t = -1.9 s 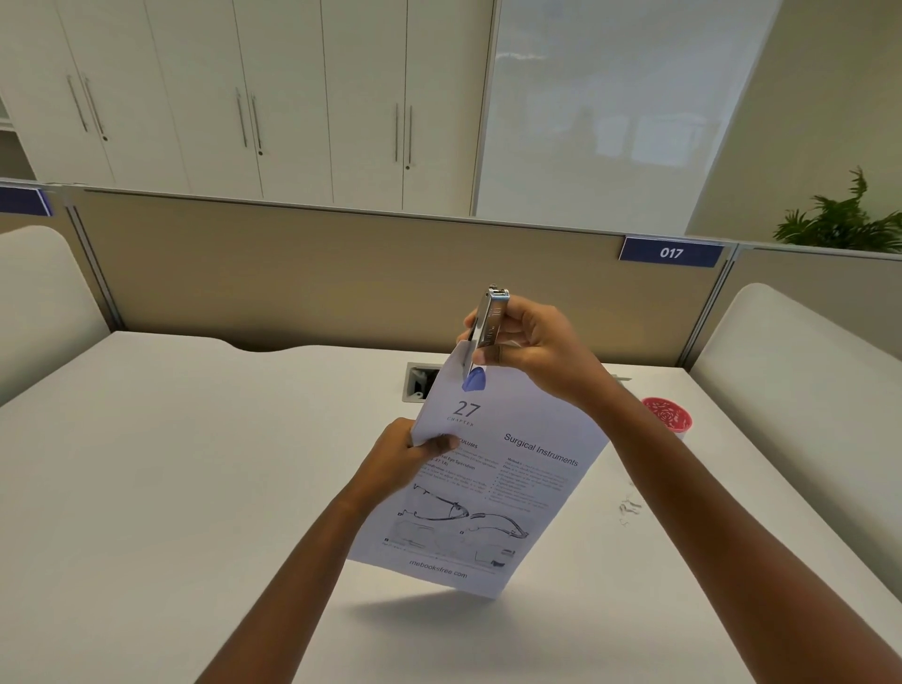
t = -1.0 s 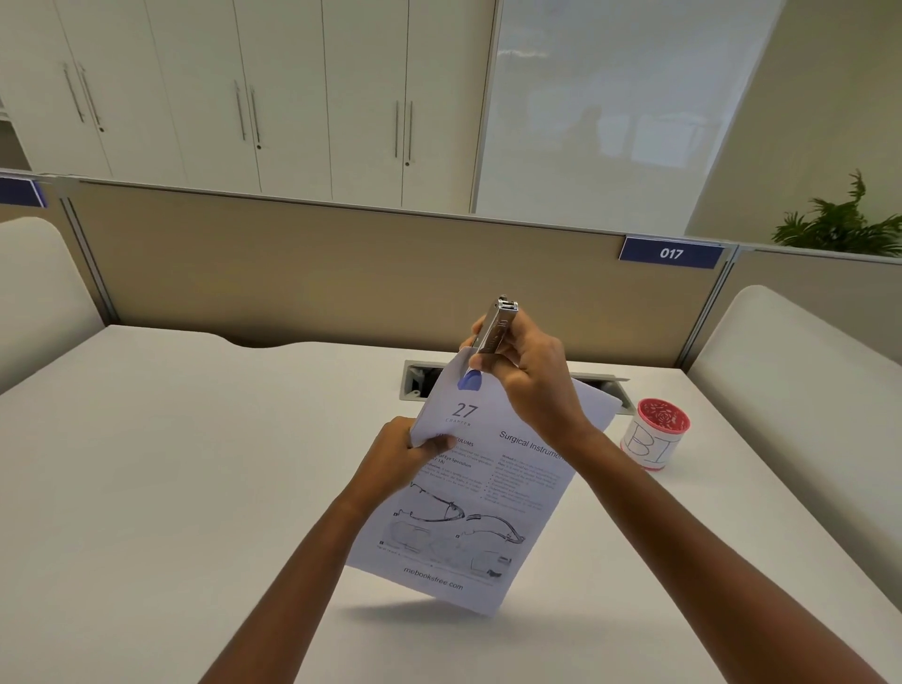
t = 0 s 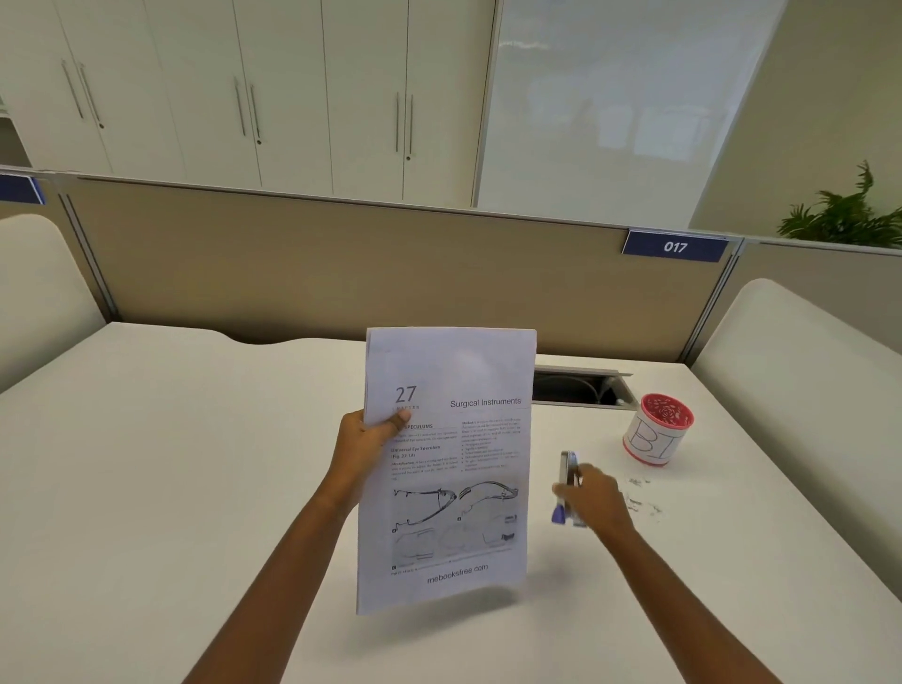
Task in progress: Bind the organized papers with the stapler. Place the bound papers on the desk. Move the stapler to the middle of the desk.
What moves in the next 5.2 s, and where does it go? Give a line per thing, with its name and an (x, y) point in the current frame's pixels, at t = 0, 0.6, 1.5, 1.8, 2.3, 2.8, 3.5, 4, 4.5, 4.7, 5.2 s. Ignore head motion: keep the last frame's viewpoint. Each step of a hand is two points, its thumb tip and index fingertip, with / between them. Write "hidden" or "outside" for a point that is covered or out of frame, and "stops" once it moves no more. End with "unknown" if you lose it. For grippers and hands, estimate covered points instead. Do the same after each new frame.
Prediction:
printed paper stack: (447, 465) (454, 467) (459, 459) (458, 466) (451, 454) (397, 407) (355, 391) (353, 385) stops
silver and blue stapler: (567, 488) (569, 539) (584, 540) (584, 540) (584, 540) (584, 540) (584, 540) (584, 540) (584, 540) (584, 540) (577, 538)
left hand: (407, 407)/(409, 405) (414, 409)/(416, 409) (387, 371)/(400, 379) (368, 354)/(371, 366) (371, 452)/(379, 445) (332, 440)/(342, 433) (299, 412)/(292, 406) (321, 428)/(292, 413) (316, 433)/(287, 413) (328, 454)/(301, 444) (389, 452)/(371, 449)
right hand: (559, 487)/(572, 481) (569, 542)/(585, 539) (523, 497)/(518, 476) (533, 497)/(526, 483) (516, 495)/(513, 488) (454, 421)/(453, 420) (392, 429)/(404, 413) (379, 432)/(401, 410) (379, 439)/(399, 407) (392, 452)/(406, 420) (529, 533)/(555, 509)

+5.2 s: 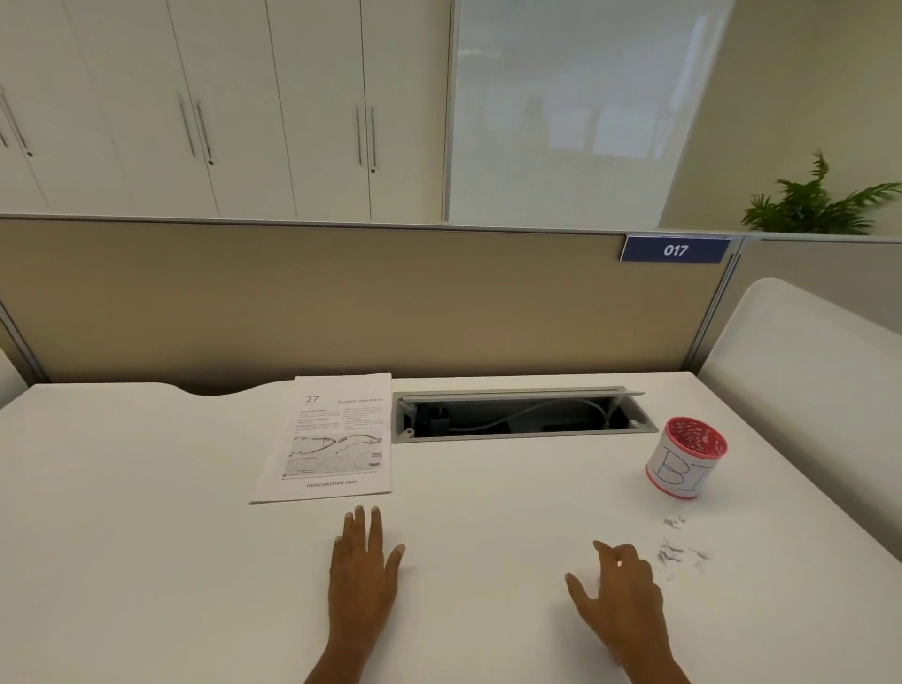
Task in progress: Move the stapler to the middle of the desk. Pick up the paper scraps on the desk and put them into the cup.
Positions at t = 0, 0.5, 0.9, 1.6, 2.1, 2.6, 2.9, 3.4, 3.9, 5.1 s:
silver and blue stapler: (615, 599) (607, 599) (542, 513) (506, 466) (504, 464) (508, 472) stops
small paper scraps: (678, 549) (678, 549) (678, 549) (678, 549) (678, 549) (678, 549) (678, 549) (678, 549) (675, 553) (702, 564)
left hand: (387, 529)/(364, 522) (424, 540)/(401, 534) (440, 517)/(417, 528) (447, 502)/(426, 520) (447, 513)/(424, 488) (455, 530)/(433, 505) (489, 549)/(458, 533) (525, 580)/(501, 600) (525, 578)/(497, 587) (542, 559)/(511, 556)
right hand: (565, 610)/(590, 573) (607, 607)/(615, 603) (543, 518)/(551, 517) (501, 467)/(516, 456) (493, 460)/(517, 453) (591, 527)/(583, 517) (650, 574)/(632, 565) (678, 563)/(675, 539) (681, 556)/(676, 563) (704, 487)/(686, 481)

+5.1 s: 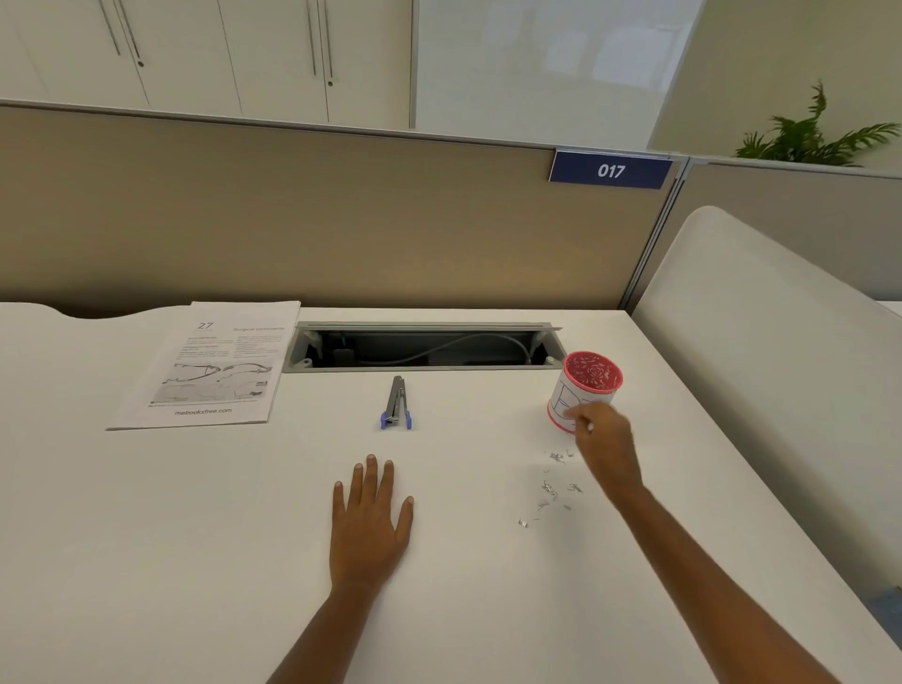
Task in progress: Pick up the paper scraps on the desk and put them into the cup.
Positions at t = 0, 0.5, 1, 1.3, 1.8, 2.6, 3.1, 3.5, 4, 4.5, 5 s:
small paper scraps: (554, 491) (554, 491) (554, 491) (554, 491) (554, 491) (554, 491) (541, 510) (539, 505) (536, 515) stops
left hand: (406, 489)/(389, 486) (403, 487)/(385, 489) (401, 487)/(384, 489) (404, 487)/(387, 489) (405, 488)/(388, 490) (401, 487)/(382, 489) (401, 490)/(383, 487) (405, 502)/(385, 479) (403, 505)/(385, 484) (402, 505)/(384, 485) (405, 500)/(383, 465)
right hand: (586, 421)/(572, 415) (563, 472)/(557, 474) (576, 434)/(576, 425) (607, 359)/(602, 352) (601, 410)/(591, 402) (566, 493)/(544, 460) (554, 503)/(543, 503) (547, 501)/(540, 499) (598, 365)/(601, 355) (580, 411)/(565, 404) (549, 503)/(535, 492)

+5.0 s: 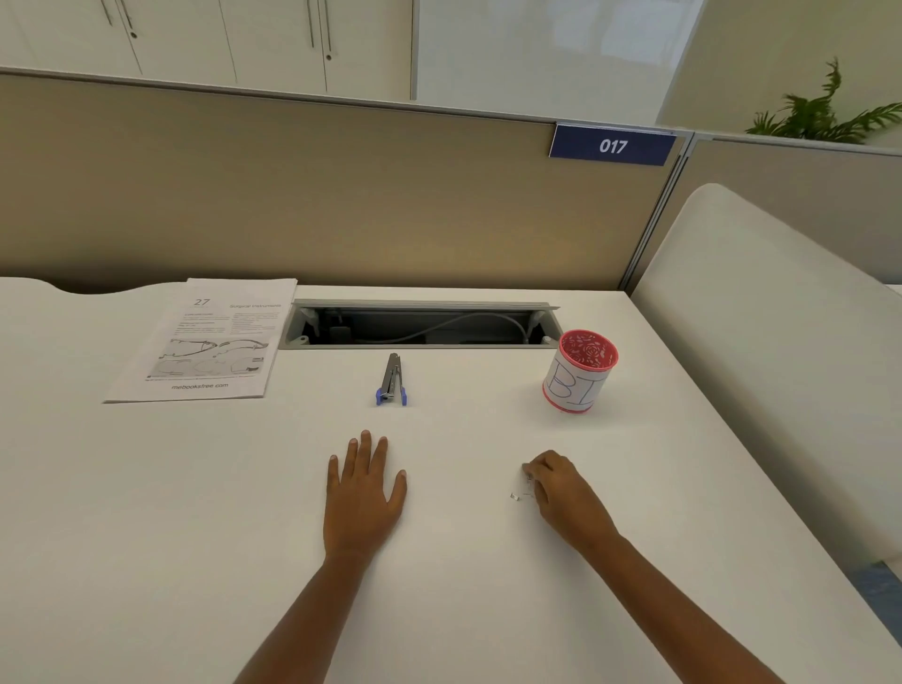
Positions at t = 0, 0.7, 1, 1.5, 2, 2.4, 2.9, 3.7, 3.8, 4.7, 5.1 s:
left hand: (398, 473)/(378, 440) (399, 473)/(379, 446) (399, 475)/(380, 450) (397, 480)/(379, 462) (398, 474)/(379, 443) (399, 473)/(380, 442) (400, 474)/(380, 438) (400, 474)/(380, 436) (399, 473)/(379, 444) (391, 463)/(378, 464) (395, 479)/(379, 461)
right hand: (542, 479)/(528, 468) (539, 484)/(527, 485) (542, 479)/(532, 475) (597, 331)/(594, 325) (557, 452)/(544, 449) (518, 491)/(514, 492) (526, 490)/(515, 487) (610, 335)/(601, 327) (607, 341)/(597, 331) (523, 484)/(515, 490) (527, 536)/(517, 499)

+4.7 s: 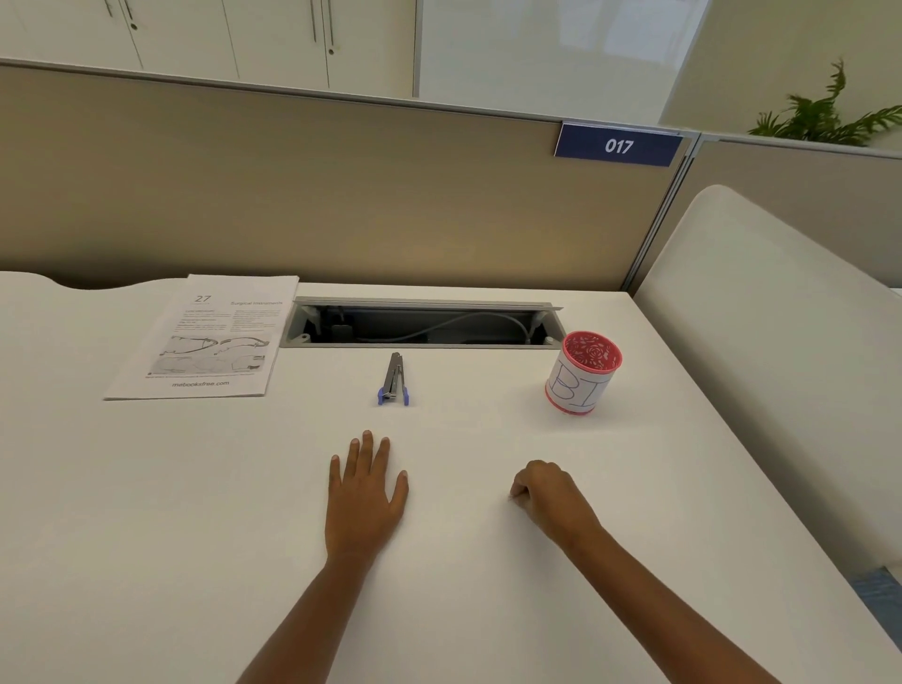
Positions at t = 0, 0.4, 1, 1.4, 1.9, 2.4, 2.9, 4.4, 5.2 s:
left hand: (393, 463)/(380, 464) (397, 480)/(381, 461) (397, 480)/(381, 461) (398, 477)/(380, 457) (397, 480)/(380, 459) (398, 479)/(381, 461) (397, 477)/(380, 455) (399, 474)/(380, 444) (399, 474)/(381, 448)
right hand: (525, 486)/(517, 492) (529, 538)/(520, 501) (597, 365)/(594, 364) (611, 348)/(597, 344) (584, 439)/(566, 418) (583, 445)/(569, 418) (562, 497)/(530, 488) (516, 529)/(510, 505) (517, 492)/(505, 494)

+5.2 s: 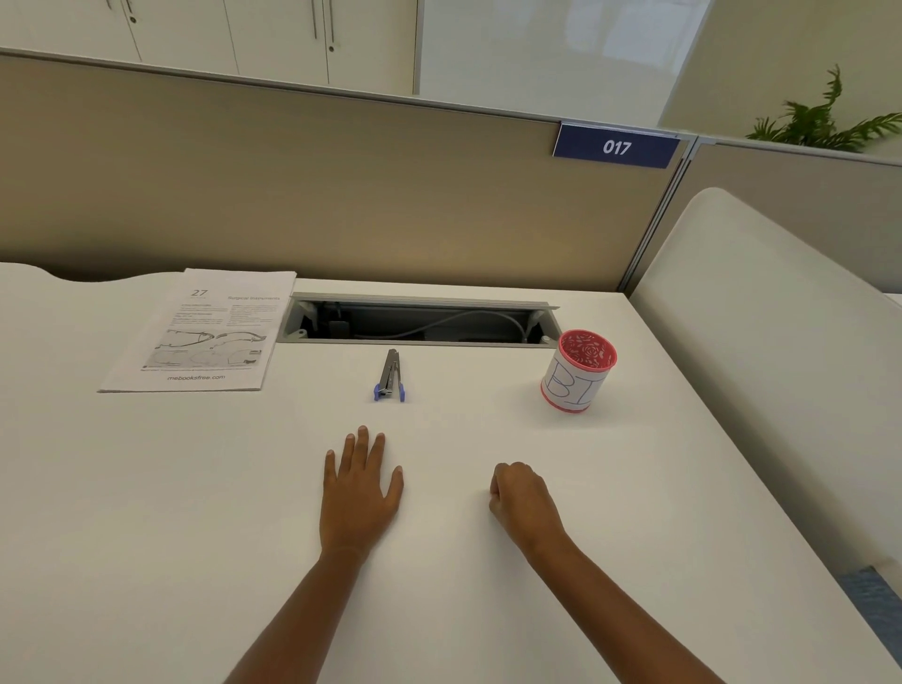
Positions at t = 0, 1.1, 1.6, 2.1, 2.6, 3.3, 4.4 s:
right hand: (512, 488)/(499, 490) (516, 494)/(505, 500) (522, 492)/(502, 494) (526, 481)/(519, 474) (595, 342)/(594, 337) (513, 491)/(507, 497) (508, 489)/(507, 496)

